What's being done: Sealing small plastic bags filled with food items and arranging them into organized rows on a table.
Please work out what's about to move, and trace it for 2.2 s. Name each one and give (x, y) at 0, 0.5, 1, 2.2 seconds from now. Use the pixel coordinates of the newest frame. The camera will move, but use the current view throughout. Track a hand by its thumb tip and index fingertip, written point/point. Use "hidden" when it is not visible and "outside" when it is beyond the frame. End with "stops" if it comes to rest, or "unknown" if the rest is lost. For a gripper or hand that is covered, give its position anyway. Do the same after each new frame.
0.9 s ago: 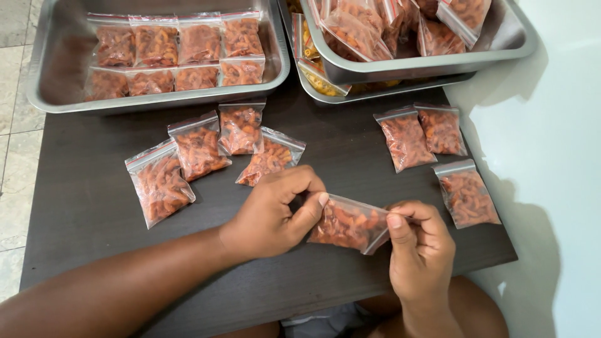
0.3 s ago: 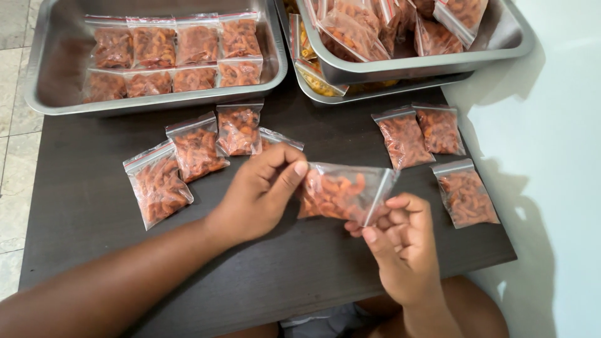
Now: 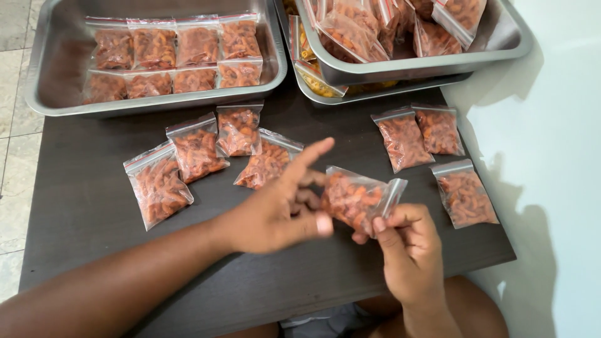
small clear zip bag of orange snacks: (360, 200) (345, 204) (337, 241) (350, 217)
left hand: (331, 229)/(330, 139) (332, 215)/(342, 197) (326, 218)/(314, 237) (320, 190)/(312, 195)
right hand: (378, 225)/(386, 227) (371, 241)/(389, 193) (361, 241)/(355, 226) (388, 217)/(383, 221)

